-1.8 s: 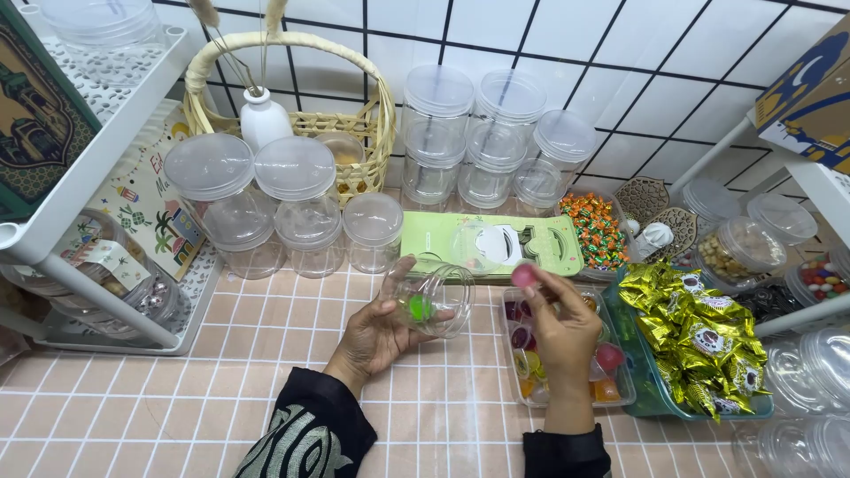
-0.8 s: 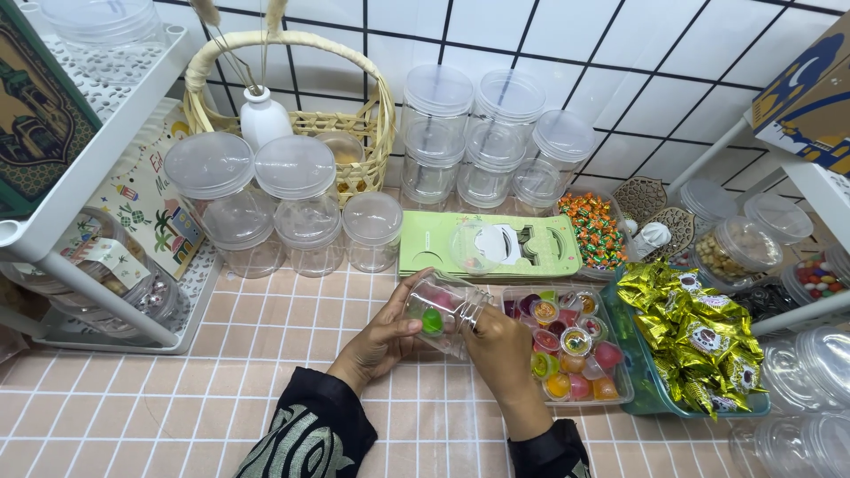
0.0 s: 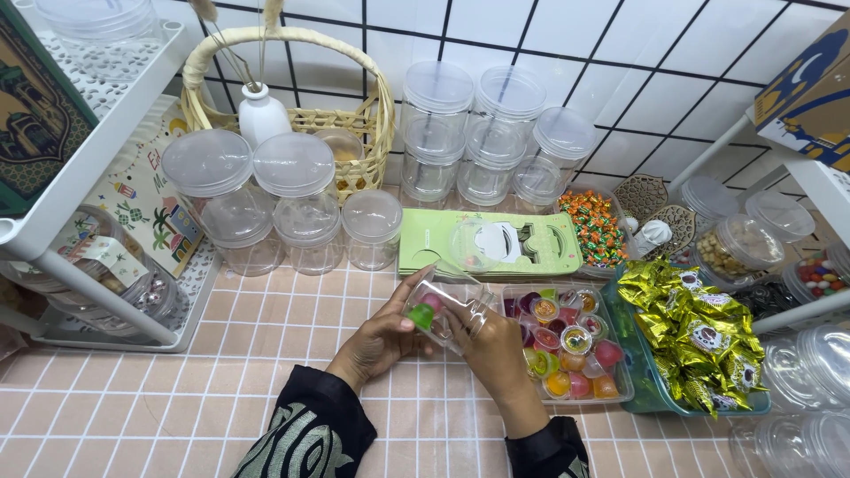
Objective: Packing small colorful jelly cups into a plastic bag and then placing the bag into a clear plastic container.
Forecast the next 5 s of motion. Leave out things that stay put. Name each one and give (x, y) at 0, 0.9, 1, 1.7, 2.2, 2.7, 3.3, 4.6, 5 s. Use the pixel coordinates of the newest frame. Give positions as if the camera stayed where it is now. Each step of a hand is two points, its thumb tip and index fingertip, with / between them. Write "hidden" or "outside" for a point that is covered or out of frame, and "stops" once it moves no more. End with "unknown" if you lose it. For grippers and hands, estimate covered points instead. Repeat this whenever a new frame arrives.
clear plastic jar: (444, 309) (424, 294) (429, 297) (444, 320) (447, 318) (444, 313) (446, 312) (435, 312) (445, 319)
green jelly cup: (421, 316) (400, 303) (401, 308) (429, 332) (432, 331) (423, 327) (412, 316) (410, 319) (426, 330)
pink jelly cup: (432, 304) (420, 300) (423, 302) (440, 321) (442, 320) (437, 321) (431, 323) (423, 325) (440, 338)
orange jelly cup: (546, 309) (544, 310) (543, 300) (446, 306) (444, 303) (440, 301) (444, 307) (426, 313) (444, 319)
purple jelly cup: (529, 303) (529, 303) (529, 303) (529, 303) (529, 303) (529, 303) (529, 303) (485, 303) (446, 301)
left hand: (414, 328)/(431, 267) (377, 289)/(417, 263) (381, 297)/(418, 263) (422, 347)/(436, 271) (429, 336)/(440, 276) (426, 317)/(433, 269) (392, 314)/(435, 277) (400, 314)/(434, 274) (423, 330)/(445, 287)
right hand: (446, 315)/(443, 297) (549, 307)/(550, 307) (550, 295)/(555, 293) (458, 316)/(462, 298) (476, 316)/(464, 306) (461, 316)/(460, 321) (535, 316)/(537, 298) (486, 319)/(500, 294) (463, 320)/(463, 308)

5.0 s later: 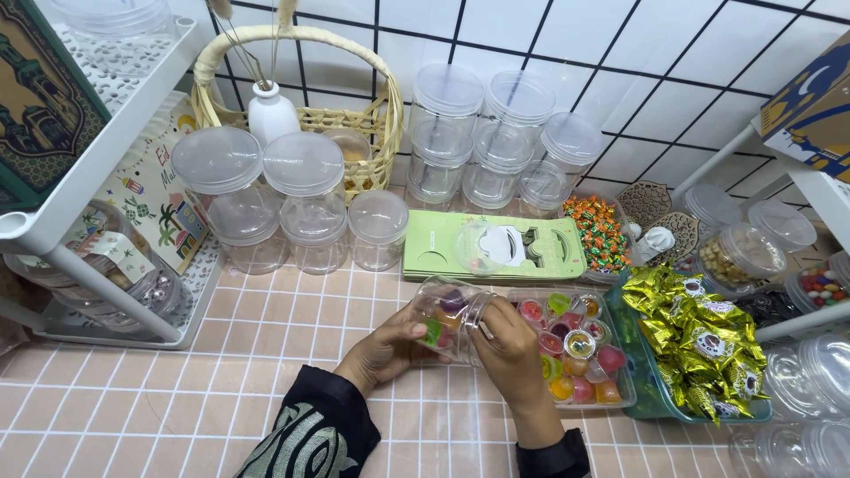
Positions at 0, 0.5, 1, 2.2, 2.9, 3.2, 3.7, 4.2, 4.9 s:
green jelly cup: (432, 332) (434, 332) (417, 314) (418, 320) (417, 319) (417, 321) (414, 324) (417, 334) (422, 337)
pink jelly cup: (445, 340) (447, 342) (427, 334) (428, 338) (428, 338) (427, 338) (430, 338) hidden hidden
pale whitish jelly cup: hidden hidden (580, 304) hidden (568, 308) (574, 304) (498, 320) (437, 321) (426, 319)
left hand: (429, 332)/(450, 289) (432, 332)/(449, 283) (406, 293)/(445, 289) (409, 304)/(445, 277) (409, 306)/(445, 278) (408, 305)/(445, 277) (407, 311)/(438, 275) (408, 321)/(432, 277) (418, 297)/(445, 275)
right hand: (468, 323)/(469, 311) (478, 318)/(468, 307) (596, 308)/(593, 299) (576, 308)/(576, 310) (564, 314)/(568, 297) (566, 311)/(578, 296) (501, 339)/(511, 309) (434, 338)/(439, 308) (441, 340)/(426, 312)

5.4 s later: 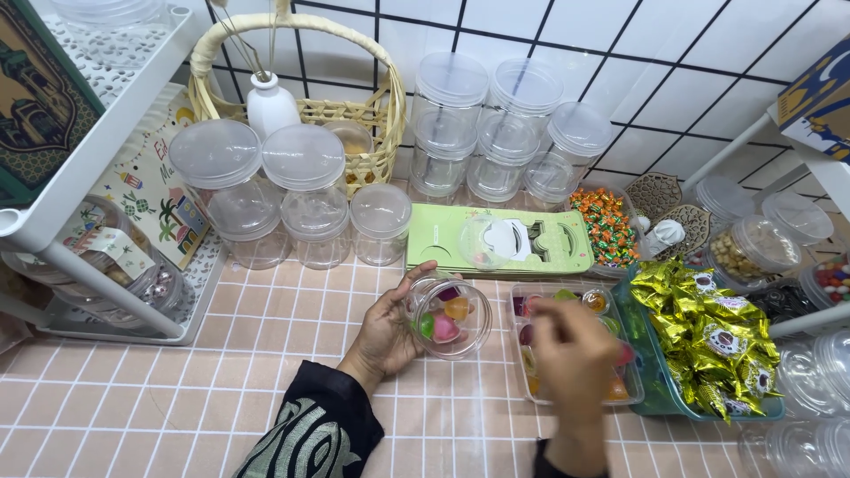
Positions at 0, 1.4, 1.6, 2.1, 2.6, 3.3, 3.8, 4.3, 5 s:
yellow jelly cup: hidden (462, 314) (451, 319) (449, 315) (446, 313) (441, 311) (440, 310) hidden hidden
reddish-pink jelly cup: (536, 306) (536, 306) (536, 306) (536, 306) (536, 306) (536, 306) (536, 306) (499, 330) (440, 309)
left hand: (410, 283)/(436, 264) (414, 292)/(437, 265) (418, 294)/(438, 266) (419, 294)/(439, 266) (422, 294)/(444, 268) (413, 290)/(439, 270) (412, 289)/(437, 267) (416, 309)/(428, 269) (417, 321)/(428, 275)
right hand: (551, 316)/(534, 306) (471, 326)/(468, 316) (469, 325)/(458, 322) (454, 330)/(447, 316) (453, 330)/(448, 325) (554, 343)/(550, 320) (556, 337)/(547, 318) (513, 337)/(514, 325) (451, 331)/(456, 298)

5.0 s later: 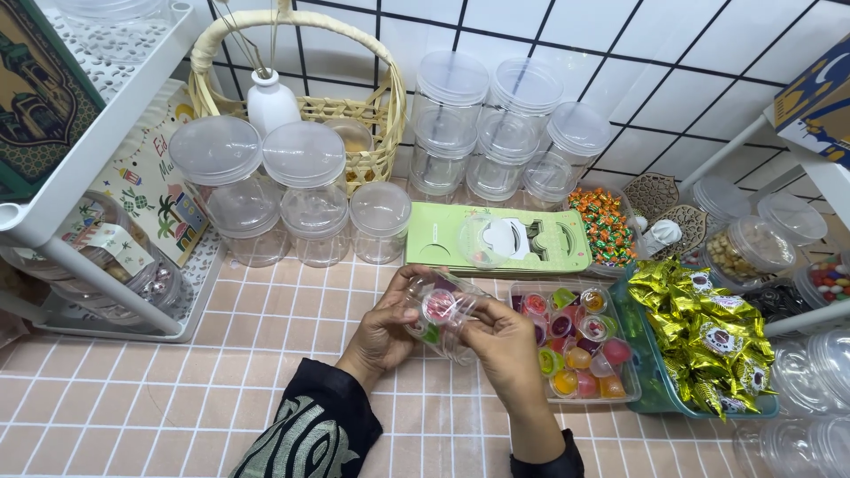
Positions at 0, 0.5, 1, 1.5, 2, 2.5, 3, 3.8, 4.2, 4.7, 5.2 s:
yellow jelly cup: hidden hidden hidden hidden (497, 308) (520, 302) (541, 297) hidden hidden (537, 300) (481, 307)
reddish-pink jelly cup: (440, 307) (444, 315) (448, 317) (455, 315) (524, 308) (529, 311) (450, 300) (428, 288) stops
left hand: (416, 318)/(428, 273) (419, 312)/(427, 271) (417, 312)/(426, 270) (418, 300)/(427, 264) (417, 294)/(426, 263) (419, 297)/(428, 265) (428, 309)/(440, 277) (415, 294)/(437, 273) stops
right hand: (451, 329)/(455, 297) (443, 334)/(448, 291) (449, 336)/(451, 301) (456, 326)/(456, 297) (508, 324)/(521, 288) (520, 331)/(527, 306) (454, 323)/(480, 333) (508, 300)/(505, 299) (530, 308)/(534, 302) (547, 301)/(545, 292) (495, 308)/(498, 295)

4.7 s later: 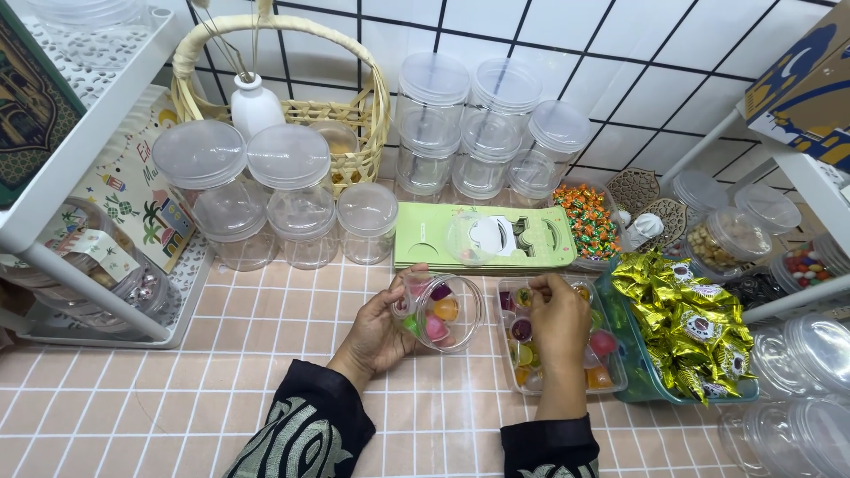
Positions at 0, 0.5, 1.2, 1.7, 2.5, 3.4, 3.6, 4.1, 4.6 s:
clear plastic jar: (440, 312) (439, 311) (438, 310) (434, 307) (421, 287) (428, 291) (427, 287) stops
clear round jar lid: (477, 236) (477, 236) (477, 236) (477, 236) (479, 247) (446, 284) (449, 281) (439, 278) (449, 277)
green jelly cup: (412, 325) (411, 324) (416, 325) (408, 319) (399, 314) (406, 313) stops
pink jelly cup: (434, 329) (435, 328) (432, 329) (430, 330) (421, 318) hidden hidden (423, 315) hidden
purple jelly cup: (440, 292) (440, 292) (440, 291) (440, 290) (429, 278) hidden hidden hidden hidden
yellow jelly cup: (526, 296) (470, 304) (448, 309) (432, 312) (418, 290) hidden hidden hidden hidden
reddish-pink jelly cup: (417, 285) (417, 286) (422, 285) (416, 285) (405, 274) (403, 279) (403, 275) (399, 274) (397, 269)
left hand: (403, 289)/(426, 264) (401, 290)/(423, 267) (412, 292)/(428, 267) (404, 285)/(425, 267) (375, 262)/(426, 274) (396, 277)/(407, 256) (403, 279)/(403, 254) (394, 277)/(400, 252) (412, 284)/(397, 253)
right hand: (535, 297)/(533, 289) (483, 304)/(486, 291) (445, 314)/(450, 320) (442, 315)/(430, 303) (462, 275)/(475, 267) (438, 324)/(440, 248) (429, 311)/(457, 249) (524, 255)/(489, 260) (417, 301)/(464, 237)

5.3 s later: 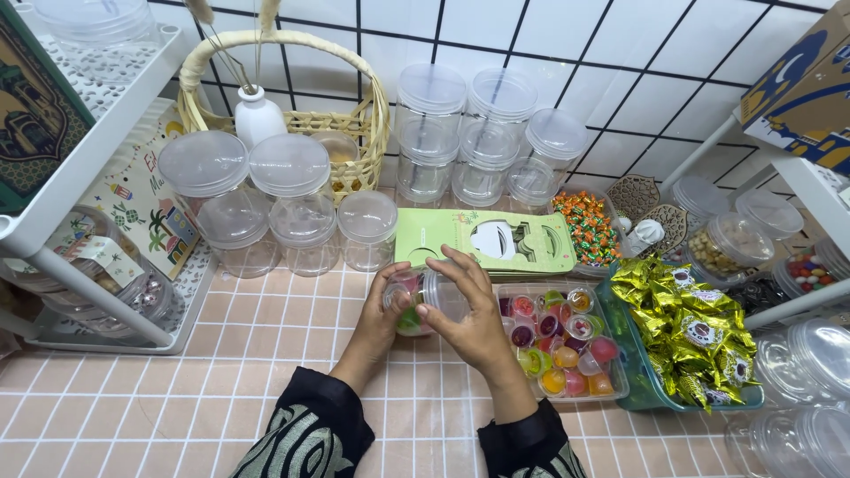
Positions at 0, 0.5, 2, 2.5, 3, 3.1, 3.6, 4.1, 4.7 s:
clear plastic jar: (425, 297) (436, 290) (394, 270) (423, 287) (422, 283) (421, 284) (423, 283) (421, 282) (417, 290)
clear round jar lid: (446, 293) (468, 283) (397, 253) (430, 275) (430, 273) (430, 273) (431, 273) (431, 269) (419, 280)
green jelly cup: (408, 319) hidden (380, 300) (398, 312) (400, 309) (400, 309) (399, 309) (408, 310) (403, 316)
purple jelly cup: hidden hidden (401, 264) (421, 274) (417, 269) (416, 268) (415, 268) hidden hidden
left hand: (407, 285)/(405, 259) (441, 325)/(407, 272) (349, 261)/(396, 261) (376, 268)/(405, 254) (375, 275)/(395, 251) (377, 276)/(395, 250) (377, 277)/(394, 250) (406, 303)/(393, 254) (435, 320)/(390, 250)
right hand: (418, 311)/(429, 259) (449, 278)/(462, 246) (460, 292)/(466, 251) (425, 317)/(462, 240) (427, 311)/(462, 243) (429, 310)/(463, 242) (430, 309)/(462, 243) (428, 304)/(465, 247) (408, 311)/(447, 262)

